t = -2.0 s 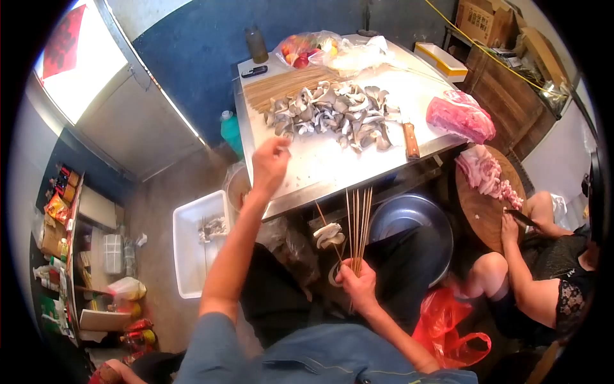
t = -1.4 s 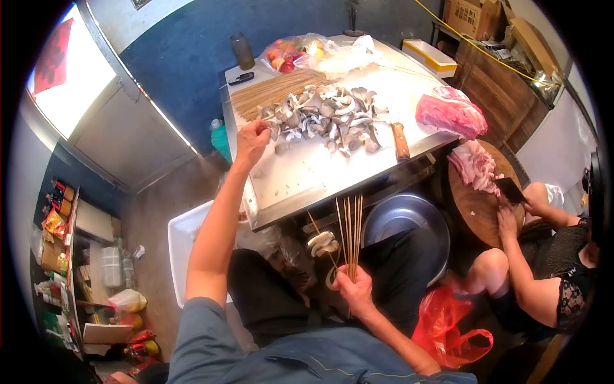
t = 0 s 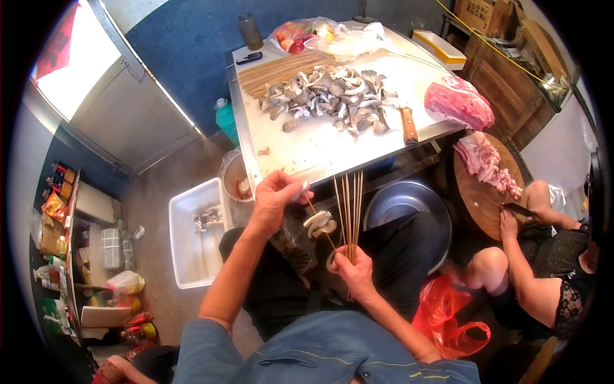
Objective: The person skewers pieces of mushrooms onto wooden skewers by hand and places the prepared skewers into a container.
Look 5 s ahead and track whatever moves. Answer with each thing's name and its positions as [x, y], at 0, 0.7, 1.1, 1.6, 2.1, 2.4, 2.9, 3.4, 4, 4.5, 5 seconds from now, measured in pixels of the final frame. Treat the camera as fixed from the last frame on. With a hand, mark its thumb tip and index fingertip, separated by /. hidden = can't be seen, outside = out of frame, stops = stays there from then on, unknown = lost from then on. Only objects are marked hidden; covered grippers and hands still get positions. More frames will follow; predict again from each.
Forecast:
wooden skewer full of mushrooms: [320, 226] [326, 227] [324, 224] [325, 221] [325, 224] [326, 225] [330, 222] [334, 221] [326, 223] [319, 225] [322, 226]
oyster mushroom piece: [304, 189] [324, 218] hidden hidden hidden hidden hidden hidden hidden hidden hidden
oyster mushroom piece: [290, 126] [290, 126] [287, 123] [297, 151] [310, 190] [322, 213] hidden hidden hidden hidden hidden
oyster mushroom piece: hidden hidden hidden hidden hidden hidden [269, 106] [278, 110] [302, 189] stops
left hand: [301, 185]/[296, 186] [322, 213]/[314, 214] [287, 126]/[286, 118] [297, 151]/[298, 143] [309, 189]/[309, 185] [314, 209]/[317, 201] [275, 114]/[274, 110] [277, 118]/[273, 116] [302, 190]/[301, 188] [302, 193]/[298, 191] [299, 191]/[295, 189]

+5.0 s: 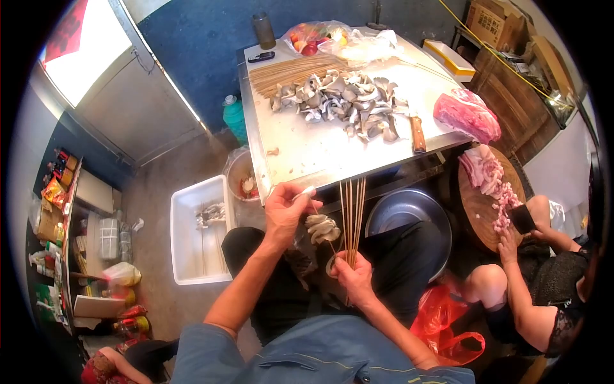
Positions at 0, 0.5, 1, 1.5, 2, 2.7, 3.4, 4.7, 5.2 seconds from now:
bundle of wooden skewers: [356, 225] [358, 226] [361, 224] [362, 224] [362, 223] [360, 223] [360, 225] [368, 222] [366, 222]
wooden skewer full of mushrooms: [328, 230] [331, 231] [333, 223] [333, 225] [332, 222] [330, 225] [332, 230] [337, 213] [334, 212]
oyster mushroom piece: [307, 192] [330, 215] hidden hidden hidden hidden hidden hidden hidden
oyster mushroom piece: hidden hidden hidden [297, 88] [312, 157] [324, 192] [334, 213] hidden hidden
oyster mushroom piece: hidden hidden hidden hidden hidden hidden hidden [316, 95] [314, 118]
left hand: [308, 194]/[304, 192] [323, 219]/[326, 213] [305, 87]/[298, 89] [296, 88]/[293, 90] [307, 150]/[310, 150] [316, 183]/[319, 183] [326, 208]/[324, 199] [320, 96]/[314, 95] [313, 116]/[314, 116]

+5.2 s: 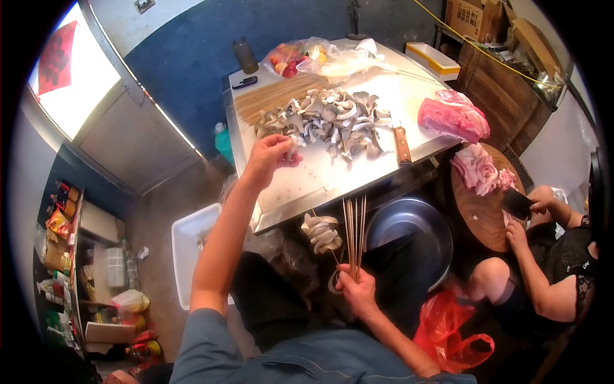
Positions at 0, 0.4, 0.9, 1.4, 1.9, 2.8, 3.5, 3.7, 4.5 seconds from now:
bundle of wooden skewers: [355, 241] [354, 242] [355, 244] [354, 245] [352, 243] [355, 243] [333, 247] [340, 248] [325, 254]
wooden skewer full of mushrooms: [322, 234] [321, 235] [319, 238] [321, 240] [328, 258] [322, 234] [283, 224] [265, 220] [263, 222]
oyster mushroom piece: [293, 145] [307, 206] [308, 208] [310, 215] [322, 238] hidden hidden hidden hidden
left hand: [291, 143]/[293, 142] [301, 195]/[304, 194] [302, 204]/[305, 202] [309, 212]/[309, 200] [322, 236]/[316, 214] [306, 230]/[299, 215] [278, 222]/[281, 212] [269, 223]/[267, 209] [270, 225]/[268, 213]
right hand: [342, 274]/[339, 268] [341, 276]/[337, 270] [341, 278]/[337, 272] [342, 278]/[338, 273] [342, 276]/[338, 274] [347, 272]/[342, 270] [338, 277]/[332, 278] [342, 278]/[338, 279] [328, 286]/[324, 283]

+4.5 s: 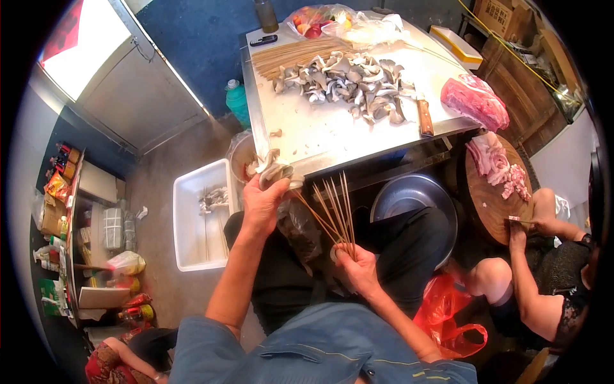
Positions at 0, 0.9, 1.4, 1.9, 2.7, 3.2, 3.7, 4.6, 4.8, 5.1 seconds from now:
bundle of wooden skewers: [340, 217] [351, 220] [350, 223] [349, 226] [349, 229] [339, 221] [332, 221] [311, 233] stops
wooden skewer full of mushrooms: [278, 177] [298, 188] [312, 199] [307, 210] [311, 226] [306, 224] [254, 206] [192, 203] [187, 204] [187, 206]
left hand: [287, 179]/[285, 166] [299, 190]/[300, 179] [298, 186]/[300, 179] [297, 194]/[299, 192] [304, 211]/[306, 209] [300, 210]/[302, 207] [260, 202]/[251, 187] [190, 201]/[184, 194] [191, 206]/[185, 197] [197, 221]/[188, 213]

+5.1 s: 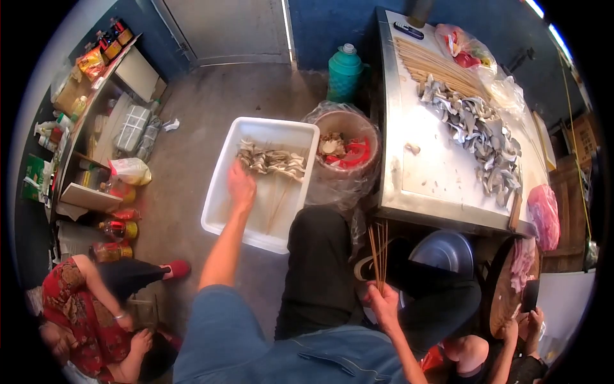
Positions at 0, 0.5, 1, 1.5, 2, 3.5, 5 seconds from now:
bundle of wooden skewers: [380, 259] [379, 259] [378, 260] [379, 261] [378, 259] [415, 270] [441, 267]
wooden skewer full of mushrooms: [247, 156] [246, 157] [244, 152] [251, 159] [257, 158] [266, 167] [266, 167]
single wooden skewer: hidden hidden hidden hidden hidden [395, 270] [423, 260]
oyster mushroom piece: hidden hidden hidden hidden hidden [469, 124] [444, 222]
left hand: [247, 176]/[240, 161] [240, 175]/[240, 171] [238, 172]/[238, 170] [245, 177]/[241, 175] [268, 172]/[253, 158] [470, 130]/[461, 123] [440, 213]/[443, 218]
right hand: [371, 287]/[368, 285] [372, 288]/[369, 286] [373, 288]/[369, 286] [375, 288]/[370, 288] [375, 289]/[369, 287] [400, 305]/[397, 304] [417, 302]/[415, 295]

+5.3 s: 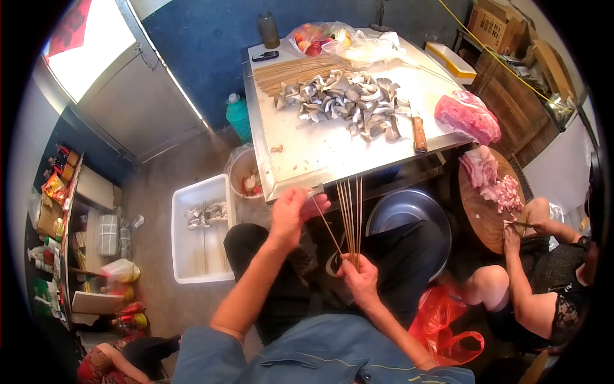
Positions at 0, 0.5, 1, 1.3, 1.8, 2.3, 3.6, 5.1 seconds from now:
bundle of wooden skewers: [352, 223] [365, 216] [365, 219] [357, 220] [357, 221] [359, 222] [350, 218] [375, 219]
single wooden skewer: [327, 226] [340, 216] [341, 219] [333, 221] [333, 222] [336, 222] [326, 221] [347, 215]
oyster mushroom piece: [315, 191] [336, 215] [338, 219] [331, 221] [330, 222] [333, 221] [323, 221] [346, 219]
oyster mushroom piece: hidden hidden [308, 119] [309, 132] [321, 134] [321, 134] [321, 134] hidden
oyster mushroom piece: hidden hidden hidden hidden [306, 122] [308, 124] [311, 183] [346, 207]
left hand: [303, 188]/[313, 191] [312, 134]/[309, 135] [299, 129]/[299, 128] [297, 137]/[299, 129] [302, 138]/[301, 132] [296, 133]/[299, 130] [305, 181]/[302, 177] [318, 140]/[322, 134]
right hand: [345, 263]/[342, 258] [353, 253]/[350, 250] [355, 256]/[352, 253] [349, 259]/[347, 255] [349, 260]/[346, 256] [350, 259]/[347, 256] [343, 257]/[340, 254] [359, 256]/[356, 252]

